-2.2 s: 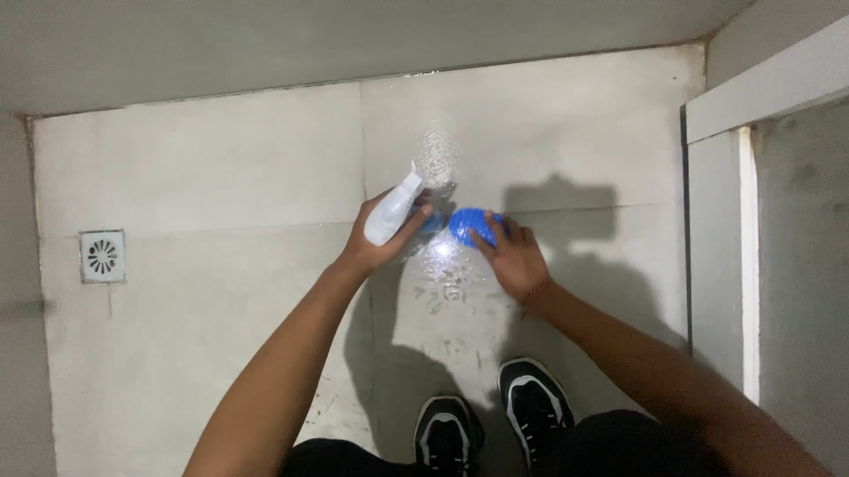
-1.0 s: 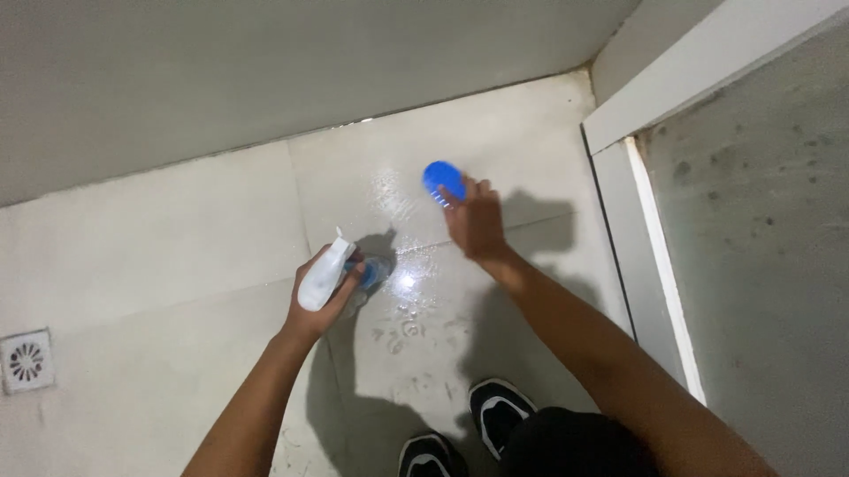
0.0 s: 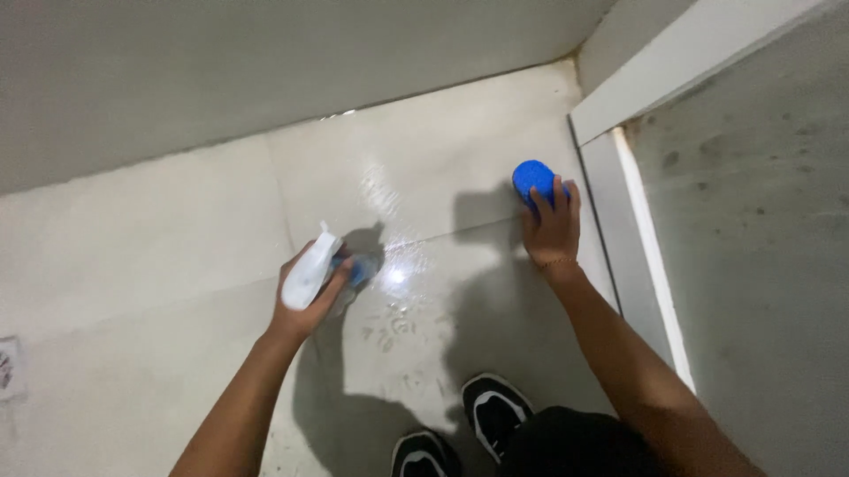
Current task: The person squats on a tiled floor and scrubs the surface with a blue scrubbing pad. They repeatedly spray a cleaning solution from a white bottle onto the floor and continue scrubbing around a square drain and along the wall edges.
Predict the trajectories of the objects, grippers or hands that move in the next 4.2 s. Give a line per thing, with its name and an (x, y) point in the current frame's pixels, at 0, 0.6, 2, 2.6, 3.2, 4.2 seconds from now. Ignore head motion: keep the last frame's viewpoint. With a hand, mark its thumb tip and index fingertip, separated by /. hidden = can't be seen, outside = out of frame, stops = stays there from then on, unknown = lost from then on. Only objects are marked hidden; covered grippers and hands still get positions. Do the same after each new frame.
blue scrubbing brush: (537, 187) (461, 227) (471, 209) (497, 209) (488, 191) (447, 229)
white-topped spray bottle: (326, 273) (329, 266) (322, 267) (328, 270) (320, 274) (310, 265)
left hand: (354, 267)/(350, 251) (355, 261)/(351, 245) (350, 257)/(346, 242) (354, 263)/(352, 246) (342, 273)/(342, 252) (334, 269)/(329, 244)
right hand: (521, 213)/(525, 202) (444, 249)/(447, 233) (463, 211)/(470, 211) (491, 213)/(491, 228) (480, 218)/(482, 194) (443, 255)/(436, 233)

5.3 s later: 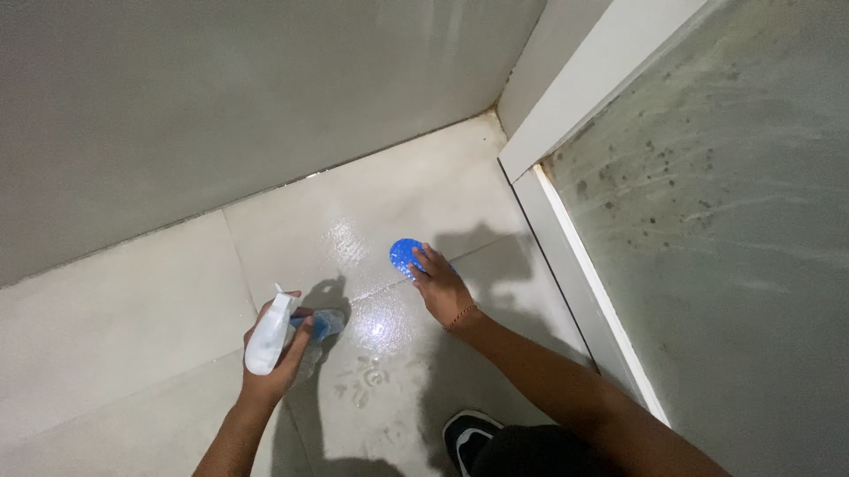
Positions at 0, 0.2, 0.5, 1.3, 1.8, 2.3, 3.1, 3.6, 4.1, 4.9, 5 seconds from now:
blue scrubbing brush: (411, 261) (429, 236) (454, 221) (386, 318) (390, 317) (501, 198) (445, 262) (472, 192) (472, 267) (428, 196) (441, 185)
right hand: (414, 283)/(410, 263) (454, 265)/(437, 243) (452, 239)/(450, 230) (390, 341)/(378, 326) (392, 339)/(384, 326) (487, 219)/(497, 201) (449, 284)/(445, 264) (472, 212)/(471, 196) (484, 291)/(478, 263) (429, 223)/(420, 204) (438, 216)/(432, 192)

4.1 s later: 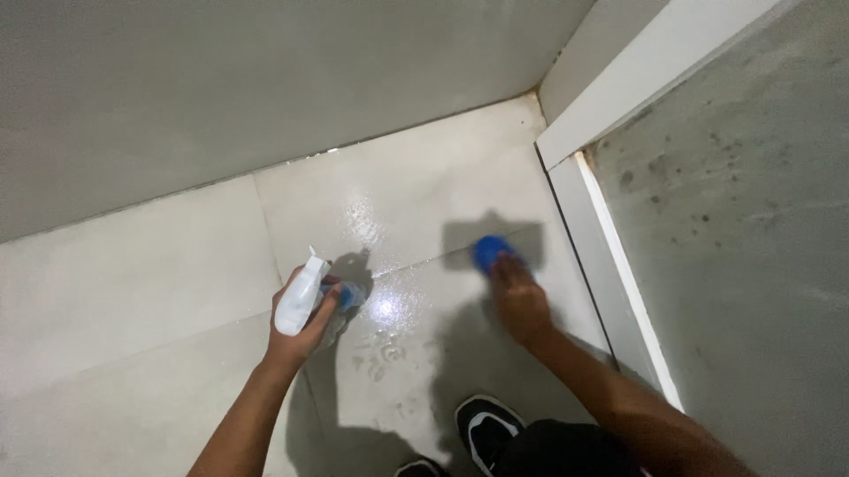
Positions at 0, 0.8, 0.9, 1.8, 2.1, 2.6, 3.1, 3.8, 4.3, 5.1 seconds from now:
blue scrubbing brush: (496, 258) (459, 181) (475, 171) (509, 252) (521, 217) (482, 294) (482, 195) (476, 310) (471, 221) (468, 199)
white-topped spray bottle: (314, 295) (313, 304) (312, 303) (322, 291) (322, 292) (322, 293) (345, 295) (352, 293) (349, 284) (355, 382)
left hand: (342, 290)/(337, 265) (336, 299)/(335, 279) (337, 299)/(334, 281) (348, 285)/(344, 273) (349, 287)/(346, 276) (351, 288)/(347, 276) (373, 288)/(368, 272) (362, 304)/(371, 276) (363, 292)/(364, 262) (374, 386)/(363, 357)
right hand: (505, 284)/(502, 256) (456, 209)/(450, 189) (467, 203)/(464, 178) (500, 276)/(503, 247) (511, 248)/(516, 223) (487, 317)/(478, 299) (479, 218)/(476, 197) (488, 334)/(472, 318) (474, 248)/(471, 228) (462, 225)/(458, 206)

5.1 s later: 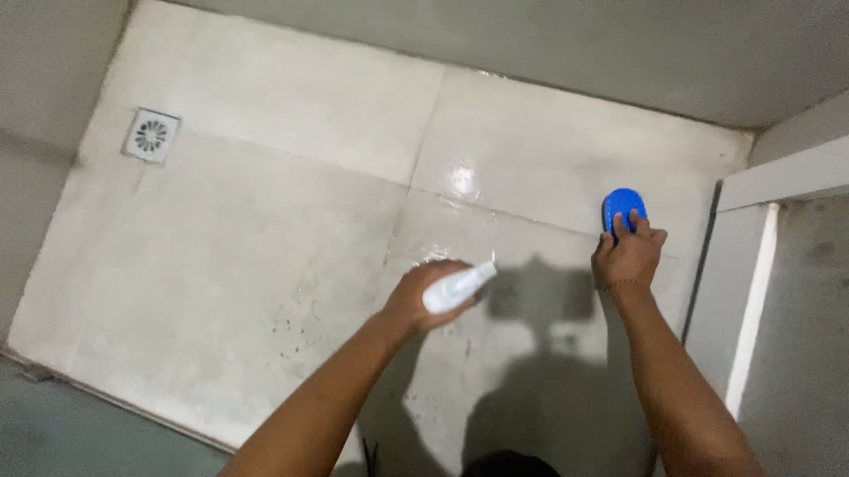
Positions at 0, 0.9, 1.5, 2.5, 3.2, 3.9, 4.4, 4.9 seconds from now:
blue scrubbing brush: (625, 215) (461, 247) (454, 199) (339, 227) (317, 282) (287, 286) (298, 347) (277, 325)
white-topped spray bottle: (455, 288) (418, 336) (434, 338) (429, 343) (433, 340) (432, 393) (438, 399) (305, 308)
left hand: (470, 300)/(472, 274) (438, 350)/(436, 327) (430, 354)/(443, 332) (434, 362)/(438, 347) (436, 362)/(440, 346) (444, 417)/(452, 411) (444, 402)/(453, 408) (317, 308)/(314, 294)
right hand: (602, 235)/(609, 217) (464, 269)/(458, 253) (460, 219)/(450, 200) (353, 231)/(330, 226) (333, 288)/(320, 282) (301, 288)/(282, 282) (311, 343)/(306, 349) (328, 322)/(302, 318)

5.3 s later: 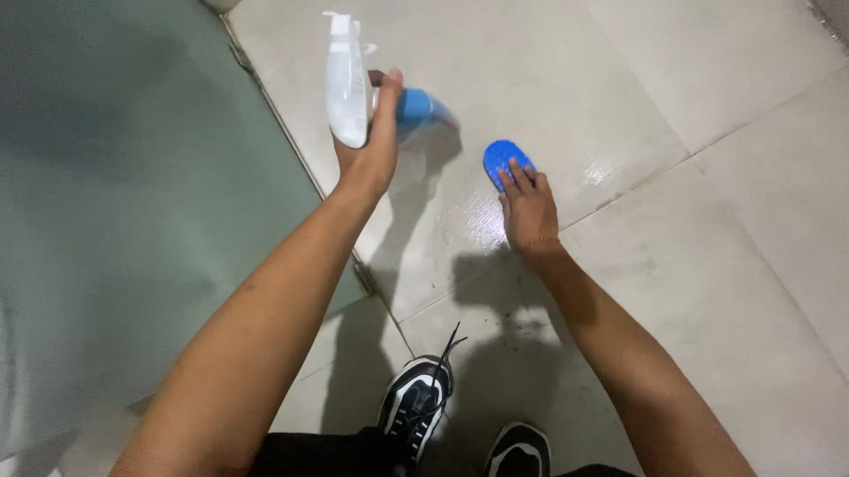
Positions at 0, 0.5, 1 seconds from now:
blue scrubbing brush: (509, 168) (466, 215) (511, 228)
white-topped spray bottle: (377, 102) (378, 130) (407, 135)
left hand: (404, 73)/(388, 75) (393, 95)/(380, 106) (435, 105)/(406, 117)
right hand: (501, 200)/(496, 174) (474, 247)/(466, 232) (507, 244)/(505, 245)

